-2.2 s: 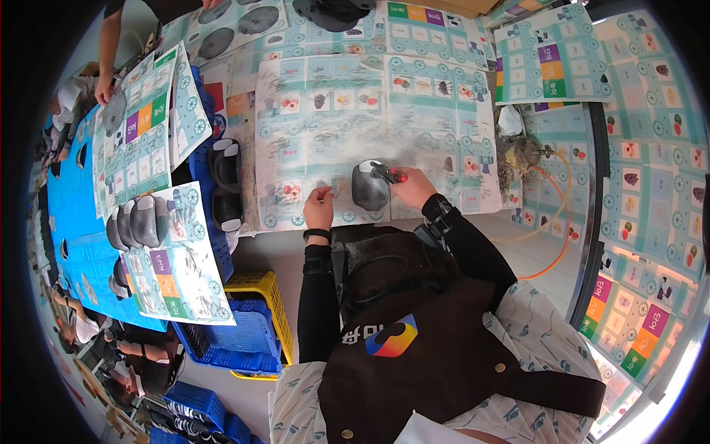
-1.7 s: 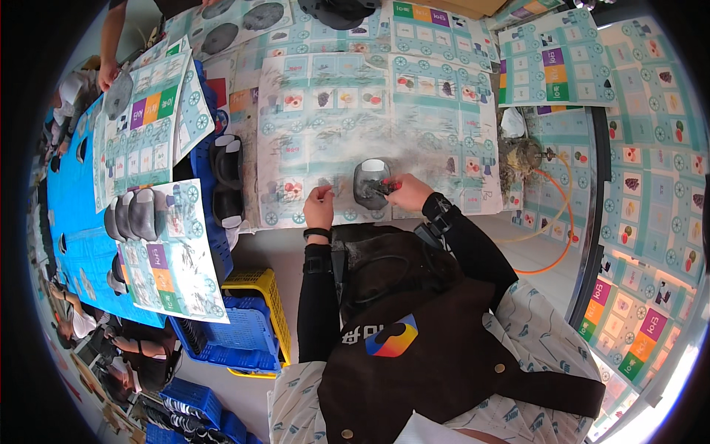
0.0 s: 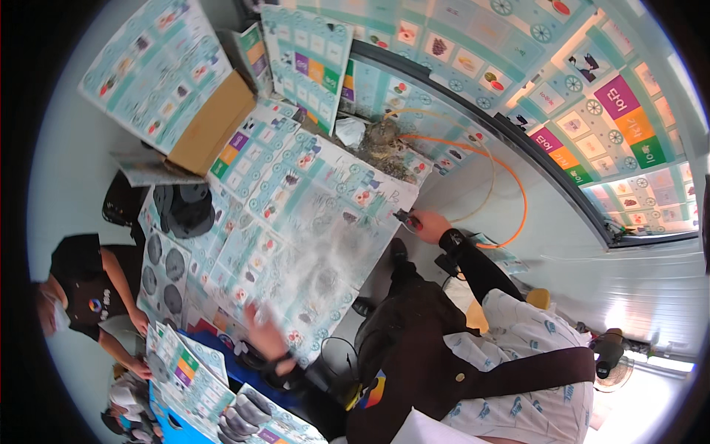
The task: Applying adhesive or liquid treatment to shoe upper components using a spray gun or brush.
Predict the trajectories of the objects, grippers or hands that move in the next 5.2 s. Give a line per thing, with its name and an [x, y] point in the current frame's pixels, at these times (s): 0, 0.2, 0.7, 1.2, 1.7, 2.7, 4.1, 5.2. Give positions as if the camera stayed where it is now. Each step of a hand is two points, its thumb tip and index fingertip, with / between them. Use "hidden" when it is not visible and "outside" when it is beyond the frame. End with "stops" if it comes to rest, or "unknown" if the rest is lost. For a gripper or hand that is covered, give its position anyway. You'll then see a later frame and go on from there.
spray gun with orange hose: [407, 219] [419, 228] [435, 217] [431, 205] [416, 201] [413, 181] stops
round pot lid with beige hose: [380, 135] [380, 135] [359, 144] [348, 136] [353, 151] [354, 163] [357, 155] [357, 155]
square metal can with yellow top: hidden hidden hidden hidden hidden hidden [414, 207] [372, 219]
left hand: [267, 305]/[253, 300] [370, 169]/[346, 154] [368, 135]/[364, 135] [346, 130]/[344, 127] [353, 154]/[347, 150] [352, 179]/[351, 176] [369, 192]/[369, 194] [377, 213]/[366, 216]
right hand: [415, 222]/[415, 218] [425, 230]/[422, 226] [444, 229]/[439, 221] [437, 216]/[432, 210] [421, 213]/[419, 200] [403, 267]/[403, 260] [478, 298]/[476, 294] [448, 377]/[447, 377]

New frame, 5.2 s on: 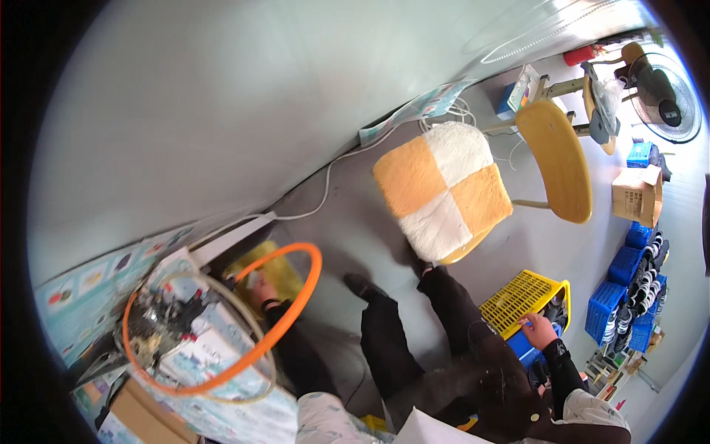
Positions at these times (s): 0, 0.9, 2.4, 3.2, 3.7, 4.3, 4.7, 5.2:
square metal can with yellow top: [266, 277] [460, 305] [526, 220] [526, 220] [526, 220] [510, 226] [502, 343] outside
left hand: [259, 269]/[261, 277] [447, 298]/[446, 319] [457, 190]/[449, 200] [329, 412]/[333, 410] [486, 315]/[468, 313] [527, 215]/[510, 235] [629, 417]/[601, 430] unknown
right hand: [524, 323]/[523, 320] [570, 273]/[565, 269] [581, 233]/[576, 231] [581, 258]/[577, 252] [574, 252]/[568, 246] [544, 215]/[538, 214] [511, 253]/[488, 257] [464, 339]/[455, 316]

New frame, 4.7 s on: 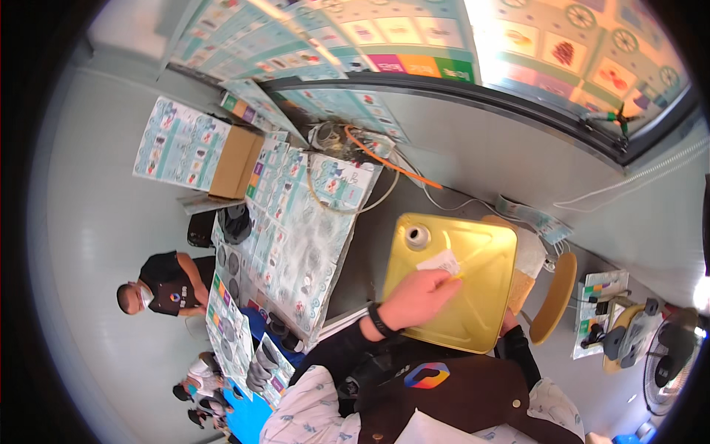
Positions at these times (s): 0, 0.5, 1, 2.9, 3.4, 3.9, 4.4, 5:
square metal can with yellow top: [449, 282] [364, 203] [354, 171] [353, 155] [353, 152] stops
left hand: [458, 280]/[444, 291] [314, 177]/[315, 190] [306, 136]/[307, 144] [315, 128]/[314, 136] stops
right hand: [491, 295]/[483, 289] [444, 261]/[450, 259] [427, 234]/[432, 245] [396, 215]/[402, 227] [391, 212]/[399, 224] [384, 207]/[396, 220] stops

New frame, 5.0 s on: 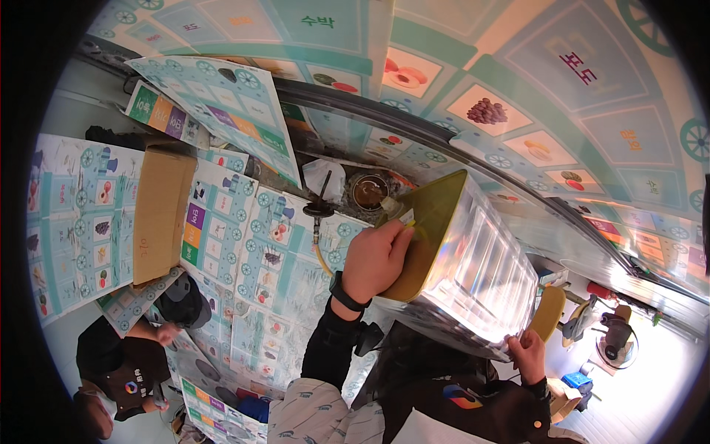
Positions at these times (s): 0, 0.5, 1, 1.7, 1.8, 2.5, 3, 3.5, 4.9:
right hand: [510, 336]/[519, 345] [511, 336]/[523, 348] [512, 335]/[525, 348] [511, 337]/[524, 348] [511, 337]/[523, 347] [508, 335]/[517, 343] [505, 328]/[512, 336] [499, 324]/[504, 328] [497, 317]/[504, 322]

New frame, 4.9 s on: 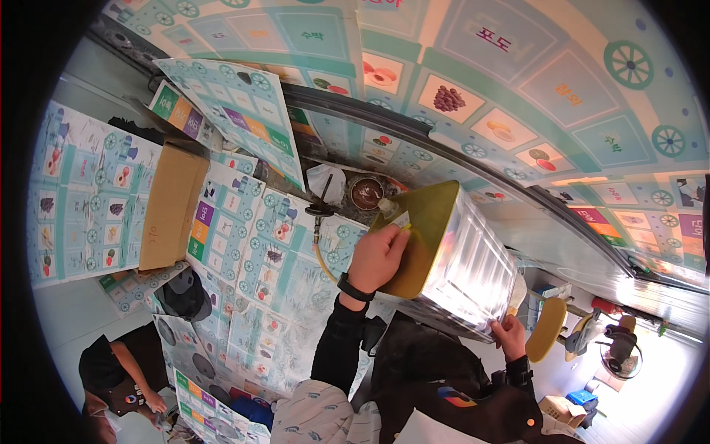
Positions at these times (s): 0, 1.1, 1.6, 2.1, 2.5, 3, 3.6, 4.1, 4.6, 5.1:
square metal can with yellow top: [446, 258] [449, 256] [445, 255] [447, 253] [452, 252] [452, 255] [455, 290] [480, 351] [457, 384] [399, 421]
left hand: [407, 231]/[399, 237] [398, 227]/[392, 236] [403, 231]/[398, 238] [413, 239]/[404, 247] [426, 243]/[415, 253] [431, 250]/[420, 261] [479, 312]/[466, 322] [524, 396]/[510, 400] outside outside
right hand: [492, 320]/[500, 326] [495, 321]/[506, 329] [493, 317]/[502, 323] [495, 308]/[502, 313] [497, 300]/[503, 304] [497, 302]/[504, 305] [517, 310]/[511, 322] [527, 327]/[521, 340] [503, 328]/[490, 333] [458, 350]/[450, 356]

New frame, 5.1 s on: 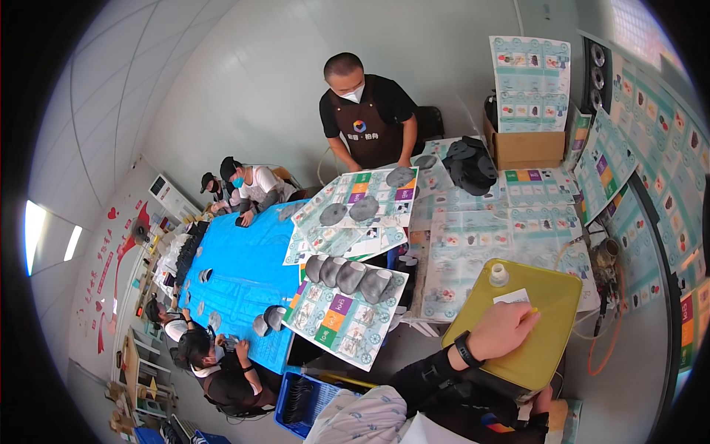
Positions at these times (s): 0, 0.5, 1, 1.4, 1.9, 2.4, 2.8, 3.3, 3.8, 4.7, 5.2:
square metal can with yellow top: [515, 327] [489, 306] [479, 286] [487, 292] [527, 349] [523, 416] outside outside [539, 441] stops
small white can cap: [490, 294] [490, 294] [490, 294] [490, 294] [490, 294] hidden hidden hidden hidden hidden [552, 412]
left hand: [538, 313]/[523, 319] [504, 276]/[493, 286] [491, 257]/[480, 267] [499, 262]/[489, 272] [556, 340]/[542, 343] [551, 442]/[541, 437] outside outside outside [471, 278]/[466, 274] [570, 425]/[566, 420]
right hand: [552, 371]/[534, 377] [541, 349]/[526, 359] [537, 332]/[525, 348] [541, 339]/[527, 353] [535, 389]/[522, 393] outside outside outside outside outside outside

